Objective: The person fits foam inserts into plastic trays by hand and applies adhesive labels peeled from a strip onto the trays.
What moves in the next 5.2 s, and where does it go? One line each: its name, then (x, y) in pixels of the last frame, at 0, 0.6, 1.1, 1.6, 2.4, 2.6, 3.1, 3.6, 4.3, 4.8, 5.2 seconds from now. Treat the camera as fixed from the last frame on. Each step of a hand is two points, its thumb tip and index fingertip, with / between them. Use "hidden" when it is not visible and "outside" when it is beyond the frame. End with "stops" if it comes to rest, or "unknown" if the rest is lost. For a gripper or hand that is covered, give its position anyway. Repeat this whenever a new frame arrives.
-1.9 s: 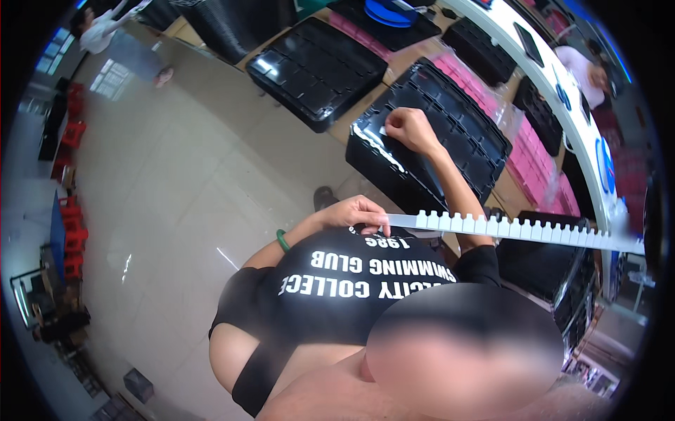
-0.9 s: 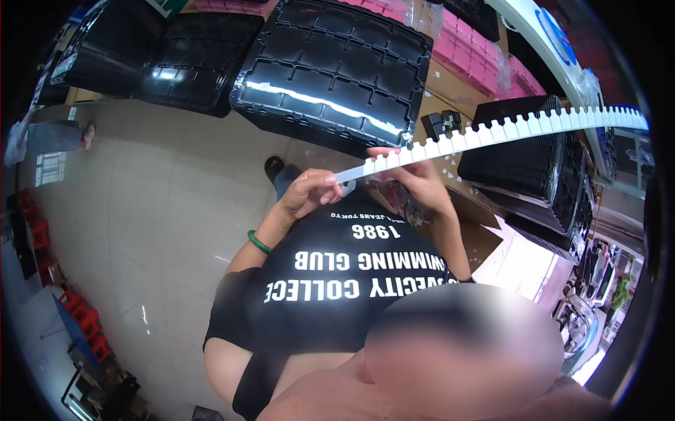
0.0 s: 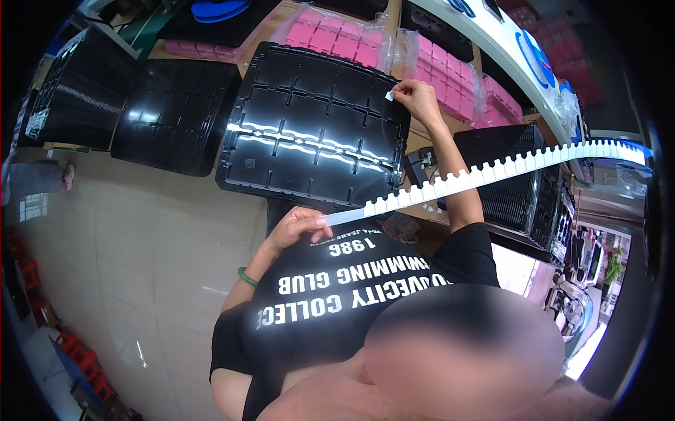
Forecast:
white label strip: (490, 174) (489, 174) (493, 180) (500, 185) (496, 176) (525, 173) (537, 179) (522, 191) (502, 171) (551, 148) (551, 148)
small white adhesive label: (389, 96) (389, 98) (398, 116) (392, 91) hidden hidden hidden hidden hidden hidden hidden
small white adhesive label: hidden hidden hidden hidden hidden hidden hidden hidden (496, 231) (312, 67) (282, 61)
left hand: (323, 222)/(329, 236) (321, 219)/(328, 234) (327, 225)/(333, 239) (336, 233)/(341, 247) (331, 218)/(329, 233) (350, 230)/(342, 241) (361, 245)/(354, 255) (348, 238)/(342, 248) (406, 255)/(419, 220) (314, 226)/(322, 215) (267, 209)/(274, 197)
right hand: (396, 94)/(397, 92) (395, 95)/(397, 93) (407, 120)/(409, 119) (399, 93)/(402, 90) (443, 169)/(447, 170) (457, 228)/(457, 221) (413, 244)/(403, 240) (398, 245)/(393, 229) (499, 231)/(498, 226) (316, 65)/(317, 63) (289, 57)/(290, 56)

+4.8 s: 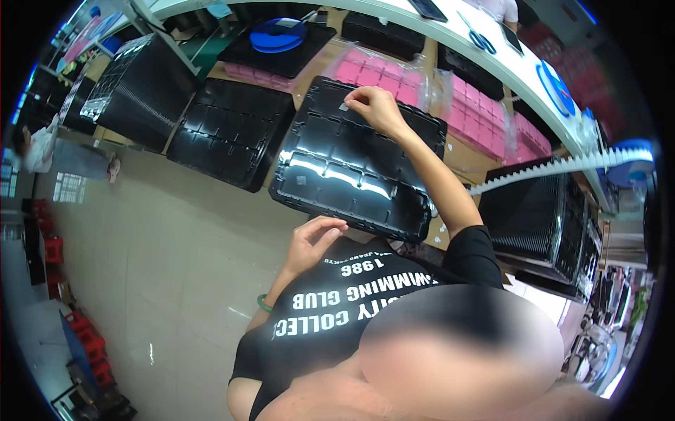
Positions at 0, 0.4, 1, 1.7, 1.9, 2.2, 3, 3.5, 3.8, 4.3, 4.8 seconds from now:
pink foam insert sheet: hidden hidden hidden (366, 76) (366, 76) (366, 76) (368, 74) (372, 72) (377, 68) (390, 87) (349, 137)
small white adhesive label: (344, 106) (322, 98) (318, 99) (316, 102) (315, 103) (315, 103) (315, 103) (315, 103) hidden hidden hidden
left hand: (337, 233)/(344, 225) (301, 215)/(308, 207) (306, 222)/(313, 214) (287, 87)/(291, 86) (320, 88)/(324, 83) (324, 103)/(331, 100) (336, 79)/(335, 80) (391, 55)/(393, 49) (406, 40)/(407, 36) (325, 85)/(339, 79) (282, 158)/(290, 151)
right hand: (348, 104)/(350, 102) (328, 95)/(329, 94) (326, 98)/(328, 96) (490, 286)/(495, 278) (466, 295)/(465, 294) (445, 277)/(446, 278) (427, 274)/(428, 275) (397, 91)/(428, 83) (401, 69)/(422, 66) (448, 136)/(446, 120) (414, 203)/(412, 189)

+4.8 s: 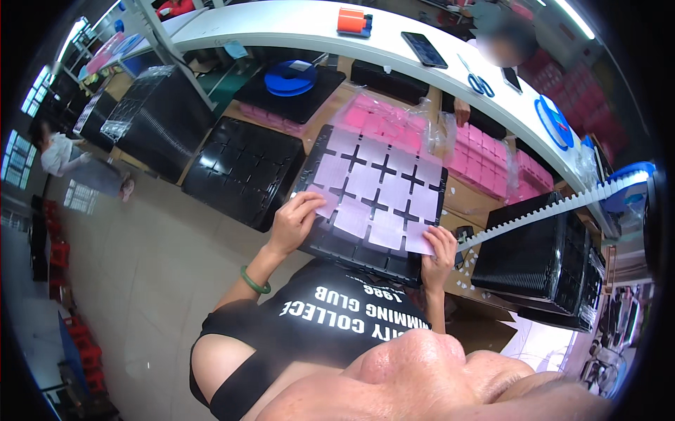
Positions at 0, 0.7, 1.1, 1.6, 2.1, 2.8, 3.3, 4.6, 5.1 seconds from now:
pink foam insert sheet: (376, 192) (357, 195) (355, 197) (362, 199) (365, 200) (364, 203) (363, 201) stops
left hand: (314, 209)/(322, 202) (292, 218)/(301, 210) (290, 220)/(299, 211) (289, 232)/(299, 223) (287, 235)/(296, 225) (332, 145)/(319, 124) (328, 129)/(310, 115) (420, 183)/(423, 174) (324, 135)/(311, 115)
right hand: (429, 247)/(428, 235) (419, 256)/(415, 241) (417, 259)/(413, 245) (417, 264)/(415, 259) (412, 269)/(406, 257) (423, 177)/(451, 164) (428, 166)/(447, 158) (428, 174)/(439, 167) (426, 173)/(443, 162)

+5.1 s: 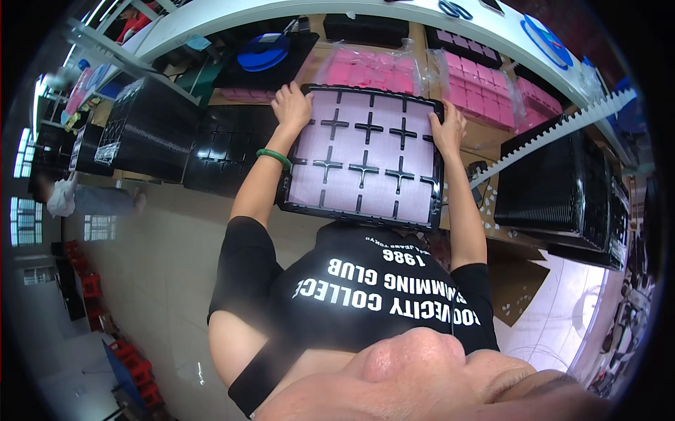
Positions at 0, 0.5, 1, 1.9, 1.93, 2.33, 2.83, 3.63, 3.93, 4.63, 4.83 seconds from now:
black plastic tray: (365, 154) (365, 154) (365, 154) (365, 154) (365, 154) (363, 149) (362, 151) (360, 150) (357, 152) (354, 150) (342, 144)
pink foam insert sheet: (365, 154) (361, 154) (362, 160) (362, 154) (360, 153) (363, 149) (362, 151) (360, 150) (358, 151) (354, 150) (343, 143)
left hand: (315, 97)/(297, 81) (296, 186)/(262, 163) (298, 199)/(263, 180) (353, 214)/(337, 202) (353, 215)/(337, 204) (311, 183)/(283, 168) (296, 160)/(279, 150) (305, 136)/(286, 117) (304, 183)/(275, 157) (288, 166)/(279, 162) (271, 149)/(272, 145)
right hand: (430, 115)/(445, 102) (421, 196)/(445, 172) (417, 204)/(440, 171) (427, 204)/(419, 207) (427, 203)/(419, 207) (424, 194)/(445, 164) (434, 174)/(450, 147) (439, 150)/(461, 126) (417, 198)/(436, 159) (425, 195)/(451, 155) (423, 193)/(451, 154)

